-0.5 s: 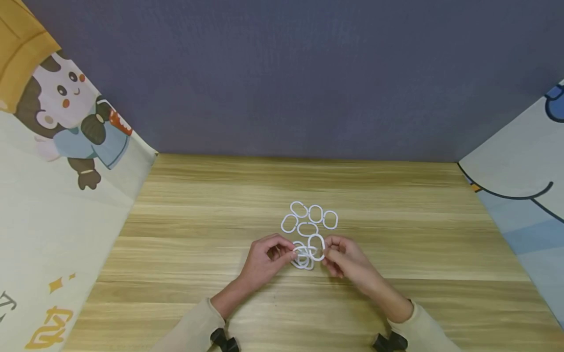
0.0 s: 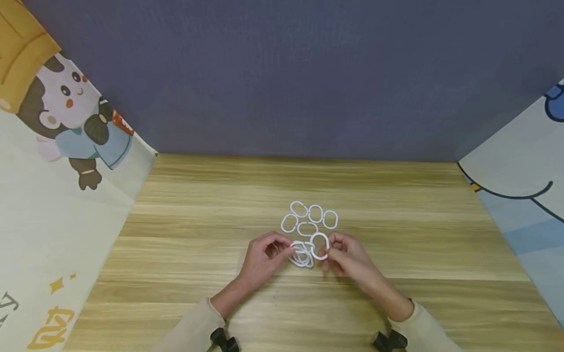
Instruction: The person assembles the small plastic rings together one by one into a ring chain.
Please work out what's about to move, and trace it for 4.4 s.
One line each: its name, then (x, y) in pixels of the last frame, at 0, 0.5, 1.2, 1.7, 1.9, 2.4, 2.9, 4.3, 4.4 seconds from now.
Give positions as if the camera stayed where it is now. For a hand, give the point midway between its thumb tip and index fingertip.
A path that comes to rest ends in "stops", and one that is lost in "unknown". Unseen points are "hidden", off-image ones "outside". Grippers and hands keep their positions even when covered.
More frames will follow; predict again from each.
white plastic ring: (320, 246) (317, 254) (313, 256) (309, 260) (309, 261) (305, 254) hidden hidden hidden
left hand: (296, 250) (293, 247) (298, 251) (301, 260) (302, 263) (299, 257) stops
right hand: (329, 257) (326, 257) (322, 252) (320, 256) (318, 257) (321, 250) (328, 237) (336, 215) (336, 215)

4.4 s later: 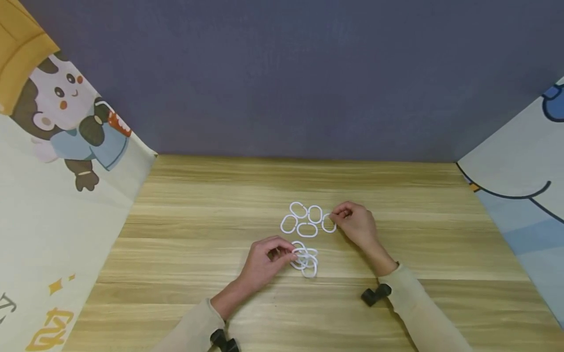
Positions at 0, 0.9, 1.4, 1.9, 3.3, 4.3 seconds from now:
white plastic ring: (329, 223) (333, 224) (325, 232) (320, 243) (311, 249) (306, 244)
right hand: (336, 216) (342, 217) (333, 224) (328, 232) (318, 239) (318, 240)

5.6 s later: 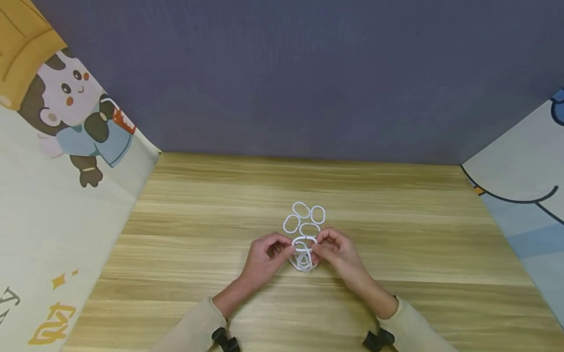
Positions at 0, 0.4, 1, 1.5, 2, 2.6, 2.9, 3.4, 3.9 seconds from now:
chain of white plastic rings: (303, 258) (304, 257) (304, 255) (306, 251) (307, 251) (306, 252) (307, 244) (306, 249) (306, 250)
white plastic ring: (309, 230) (309, 230) (309, 230) (309, 230) (311, 226) (312, 227) (313, 220) (314, 224) (319, 223)
left hand: (296, 249) (295, 248) (295, 247) (296, 243) (297, 244) (297, 243) (298, 238) (297, 242) (297, 242)
right hand: (316, 248) (316, 249) (322, 239) (325, 231) (321, 234) (319, 235) (319, 230) (323, 231) (330, 225)

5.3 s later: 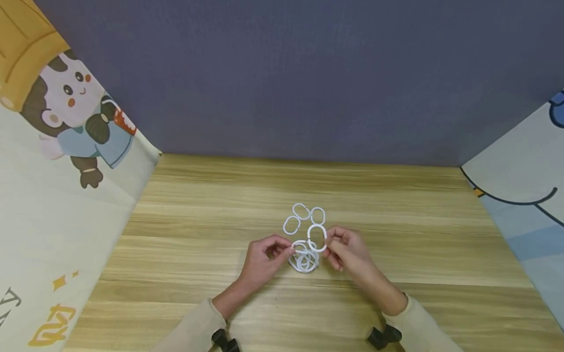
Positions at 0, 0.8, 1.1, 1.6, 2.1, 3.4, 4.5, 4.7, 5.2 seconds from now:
white plastic ring: (317, 238) (312, 240) (311, 240) (316, 236) (315, 233) (300, 242) (293, 241) (293, 242) (282, 249)
left hand: (296, 251) (294, 252) (293, 252) (292, 250) (296, 256) (295, 253) (286, 243) (286, 244) (276, 249)
right hand: (328, 247) (322, 250) (322, 251) (326, 245) (326, 244) (310, 250) (316, 236) (316, 228) (311, 222)

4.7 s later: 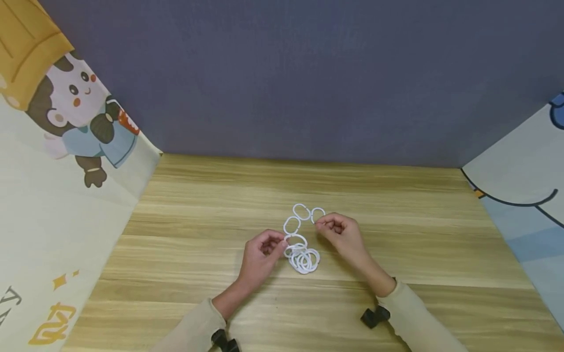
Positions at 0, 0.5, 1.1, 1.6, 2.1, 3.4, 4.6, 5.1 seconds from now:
chain of white plastic rings: (301, 256) (297, 261) (288, 259) (288, 259) (288, 259) (290, 258) (294, 256) (295, 259)
white plastic ring: (296, 242) (286, 250) (272, 249) (273, 249) (273, 249) (279, 246) (290, 242) hidden
white plastic ring: (292, 226) (292, 226) (292, 226) (290, 228) (290, 233) (308, 224) (311, 235) (302, 243)
left hand: (289, 244) (279, 250) (265, 249) (265, 249) (265, 249) (271, 246) (282, 243) (285, 246)
right hand: (319, 229) (314, 222) (303, 221) (291, 224) (293, 227) (314, 220) (321, 245) (311, 254)

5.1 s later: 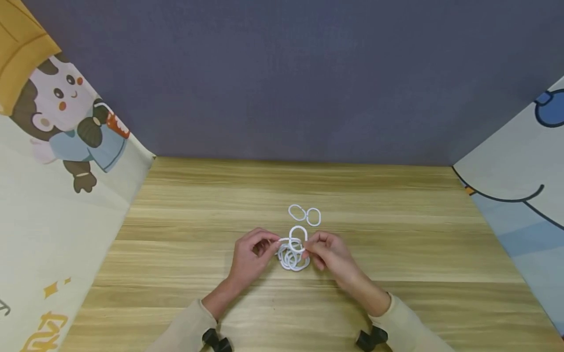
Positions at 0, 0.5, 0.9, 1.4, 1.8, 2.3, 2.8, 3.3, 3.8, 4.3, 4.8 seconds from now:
right hand: (307, 250) (308, 251) (311, 246) (310, 243) (305, 247) (298, 252) (301, 250) (306, 243) (314, 230) (309, 219) (303, 217)

